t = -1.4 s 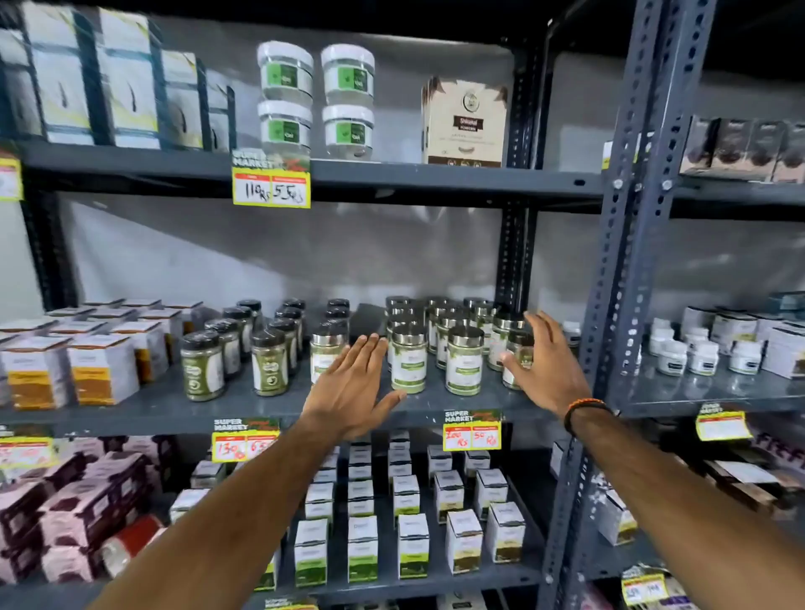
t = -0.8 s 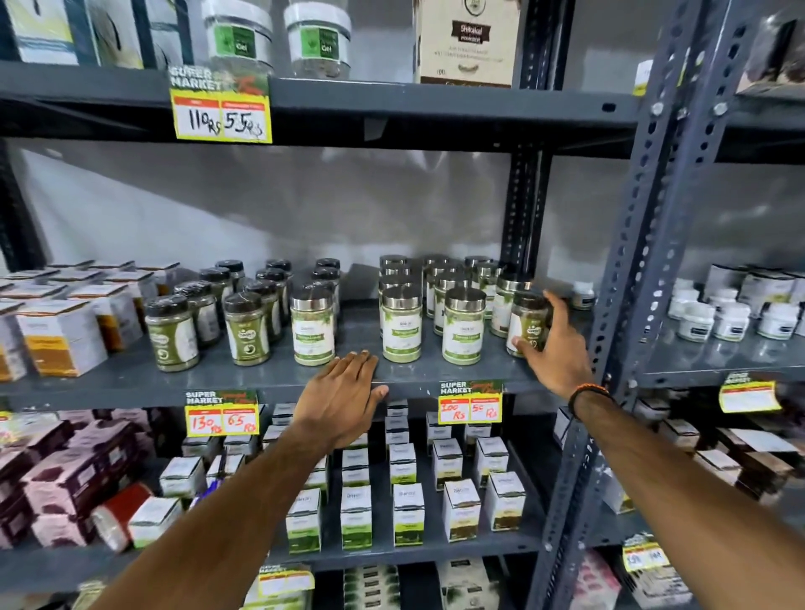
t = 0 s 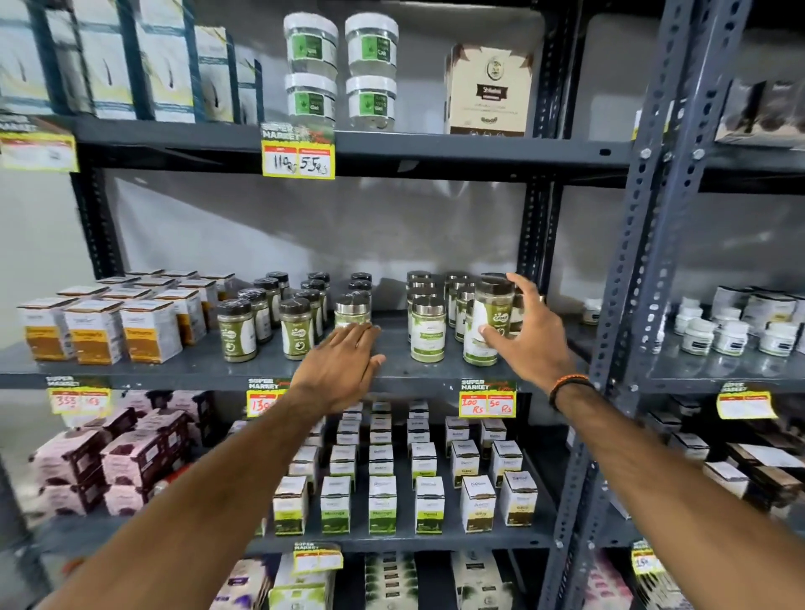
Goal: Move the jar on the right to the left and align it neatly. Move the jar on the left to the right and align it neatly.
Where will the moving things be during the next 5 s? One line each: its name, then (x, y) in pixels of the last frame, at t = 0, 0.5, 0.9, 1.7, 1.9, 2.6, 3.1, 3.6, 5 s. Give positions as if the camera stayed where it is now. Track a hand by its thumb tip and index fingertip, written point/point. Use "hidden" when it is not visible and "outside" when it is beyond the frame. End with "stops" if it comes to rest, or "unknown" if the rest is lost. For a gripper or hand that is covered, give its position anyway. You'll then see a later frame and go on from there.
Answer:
small green jar with dark lid: (492, 314) (335, 325) (311, 340) stops
white-labelled jar with silver lid: (353, 319) (353, 319) (353, 319) (353, 319) (349, 325) (402, 306) (539, 316) (538, 337) (537, 332)
left hand: (379, 354)/(374, 327) (231, 350)/(226, 327) (213, 364)/(203, 351) (212, 365)/(209, 353) (211, 365)/(209, 352) (236, 324)/(230, 302) (404, 336)/(397, 320) (413, 356)/(399, 354) (409, 360)/(391, 353)
right hand: (481, 328)/(512, 273) (324, 341)/(349, 285) (300, 355)/(324, 304) (344, 339)/(379, 308) (336, 350)/(365, 326) (389, 331)/(410, 314) (521, 337)/(543, 323) (525, 357)/(544, 341) (521, 358)/(537, 345)

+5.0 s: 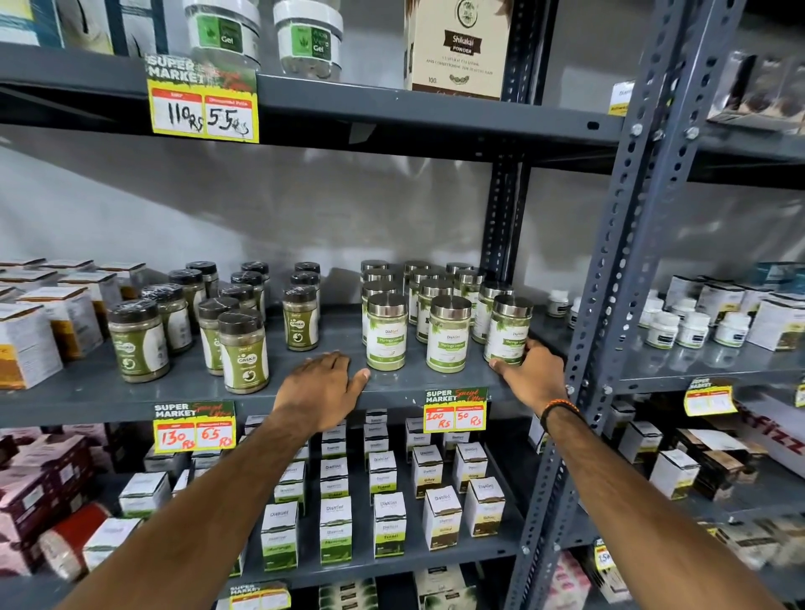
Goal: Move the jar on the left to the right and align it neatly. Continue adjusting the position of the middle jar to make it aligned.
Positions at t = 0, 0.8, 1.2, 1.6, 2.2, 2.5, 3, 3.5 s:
small green jar with dark lid: (243, 351) (243, 351) (243, 350) (243, 348) (273, 344) (294, 338) stops
left hand: (365, 371)/(344, 360) (371, 379)/(348, 349) (275, 325)/(255, 278) (96, 366)/(61, 338) (119, 385)/(106, 370) stops
right hand: (492, 363)/(509, 346) (499, 348)/(531, 325) (316, 344)/(343, 311) (211, 378)/(281, 320) (245, 374)/(278, 343) (265, 372)/(296, 349) (267, 374)/(298, 360) (265, 373)/(297, 361)

